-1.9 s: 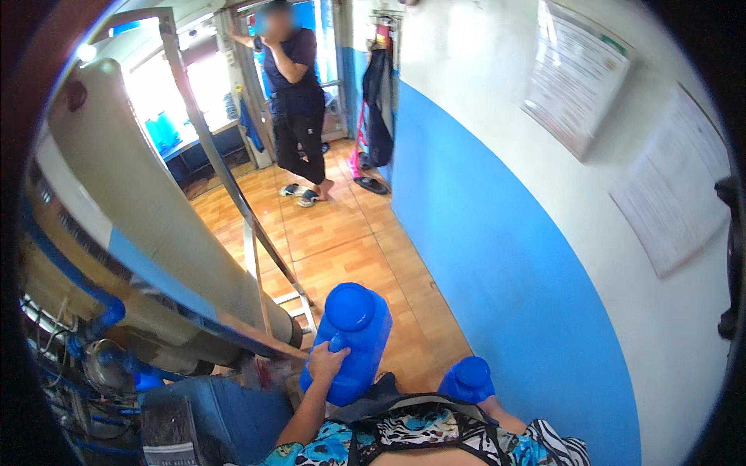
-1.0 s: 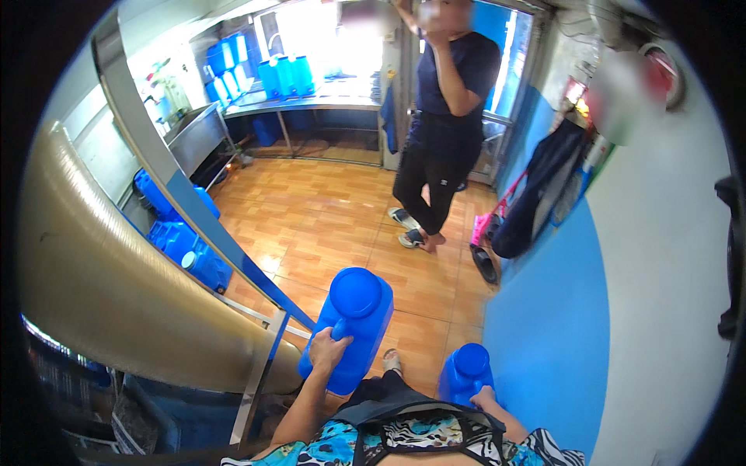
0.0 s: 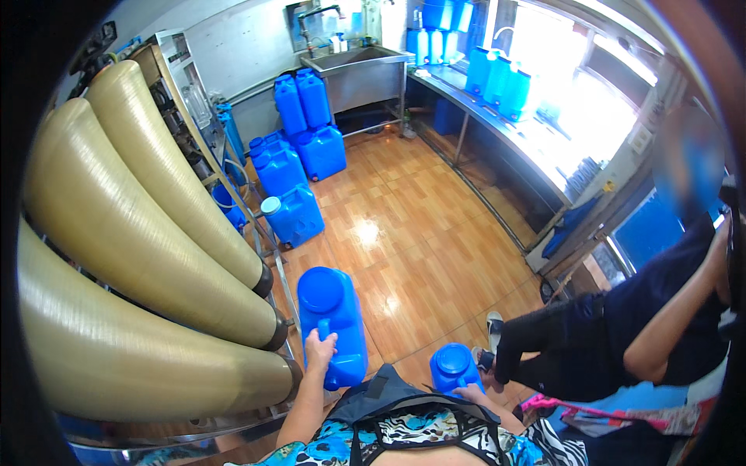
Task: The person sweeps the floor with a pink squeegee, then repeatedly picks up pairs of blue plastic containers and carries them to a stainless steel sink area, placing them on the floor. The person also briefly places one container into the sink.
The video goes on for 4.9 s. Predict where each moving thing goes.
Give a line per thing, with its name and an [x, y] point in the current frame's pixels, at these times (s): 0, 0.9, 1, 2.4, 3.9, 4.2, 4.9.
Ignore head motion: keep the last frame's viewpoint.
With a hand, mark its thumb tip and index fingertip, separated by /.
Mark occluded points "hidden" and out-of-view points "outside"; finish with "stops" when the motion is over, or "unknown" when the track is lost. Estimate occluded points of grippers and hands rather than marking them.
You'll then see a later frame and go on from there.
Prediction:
blue plastic water container: [332, 326] [319, 206] [316, 193] [264, 114] [267, 103] stops
blue plastic water container: [456, 372] [443, 241] [440, 234] [376, 147] [385, 143] [391, 130] [403, 31]
left hand: [335, 334]/[330, 333] [307, 205]/[304, 209] [303, 193]/[302, 198] [258, 115]/[257, 117] [264, 102]/[249, 100] [295, 75]/[290, 72] [336, 72]/[329, 73]
right hand: [453, 389]/[459, 393] [450, 258]/[458, 258] [446, 249]/[455, 250] [385, 147]/[392, 149] [386, 150]/[390, 151] [392, 136]/[395, 136] [410, 34]/[413, 30]

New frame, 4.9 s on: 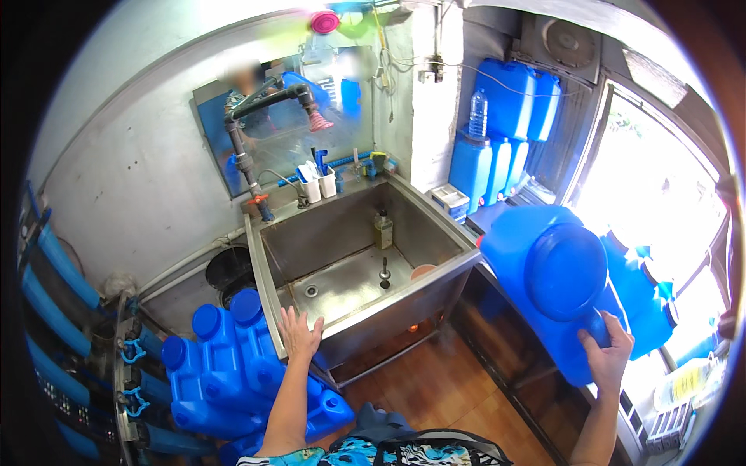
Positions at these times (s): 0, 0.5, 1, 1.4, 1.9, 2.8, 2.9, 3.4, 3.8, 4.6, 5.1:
blue plastic water container: [552, 285] [372, 204] [335, 250] [344, 258] [346, 256] [347, 262] [347, 262] [355, 263] [356, 264] [355, 262] [354, 268]
left hand: [320, 322]/[304, 314] [323, 327]/[305, 315] [367, 288]/[331, 270] [367, 289]/[341, 274] [363, 284]/[340, 267] [348, 296]/[332, 274] [349, 296]/[333, 274] [377, 292]/[349, 271] [374, 293]/[349, 271] [374, 289]/[348, 269] [351, 306]/[338, 275]
right hand: [583, 333]/[594, 314] [423, 208]/[425, 189] [335, 256]/[337, 255] [325, 244]/[325, 230] [316, 239]/[319, 221] [329, 235]/[329, 225] [329, 235]/[329, 225] [331, 234]/[334, 223] [331, 235]/[333, 224] [329, 236]/[331, 225] [333, 240]/[339, 224]

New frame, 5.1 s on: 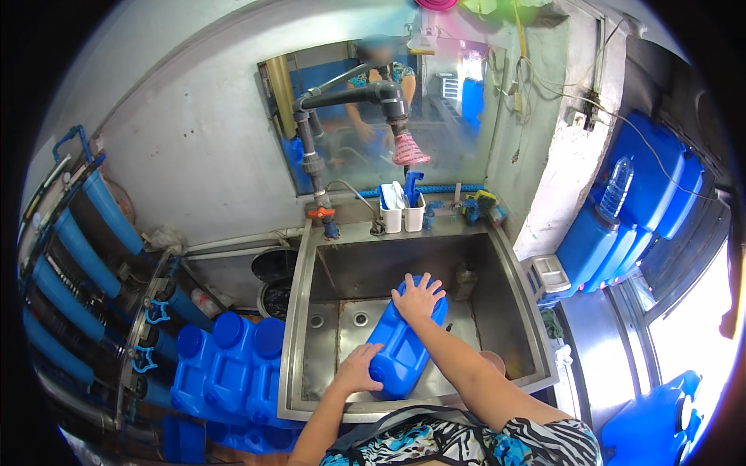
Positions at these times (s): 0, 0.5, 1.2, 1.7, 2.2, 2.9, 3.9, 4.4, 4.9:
blue plastic water container: [404, 340] [403, 340] [383, 337] [365, 345] [360, 361] hidden hidden hidden hidden
left hand: [381, 385]/[382, 345] [392, 390]/[382, 353] [390, 392]/[377, 352] [352, 393]/[351, 358] [393, 408]/[397, 373] outside unknown
right hand: [395, 294]/[410, 275] [392, 302]/[402, 280] [365, 344]/[358, 323] [490, 410]/[493, 407] outside outside outside unknown

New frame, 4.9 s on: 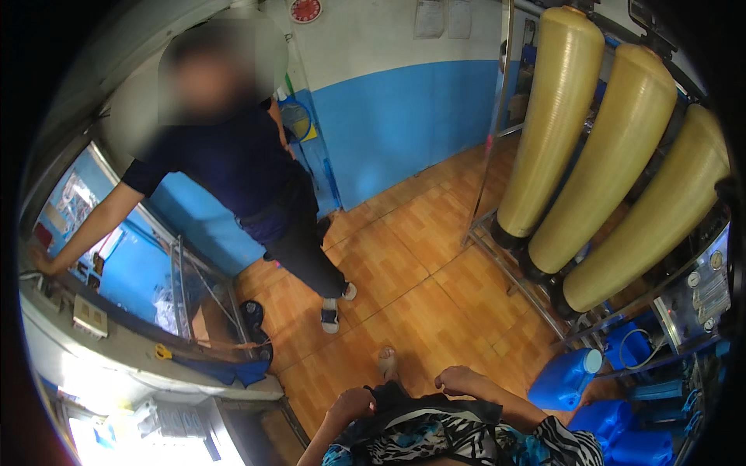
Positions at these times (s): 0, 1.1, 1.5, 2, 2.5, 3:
left hand: [369, 412]/[372, 409] [387, 289]/[387, 272] [313, 192]/[272, 178] [348, 262]/[304, 262] [368, 249]/[356, 248] [447, 199]/[451, 204]
right hand: [448, 388]/[439, 386] [474, 190]/[475, 183] [485, 288]/[487, 285] [466, 262]/[465, 260] [487, 290]/[486, 286] [503, 297]/[504, 299]

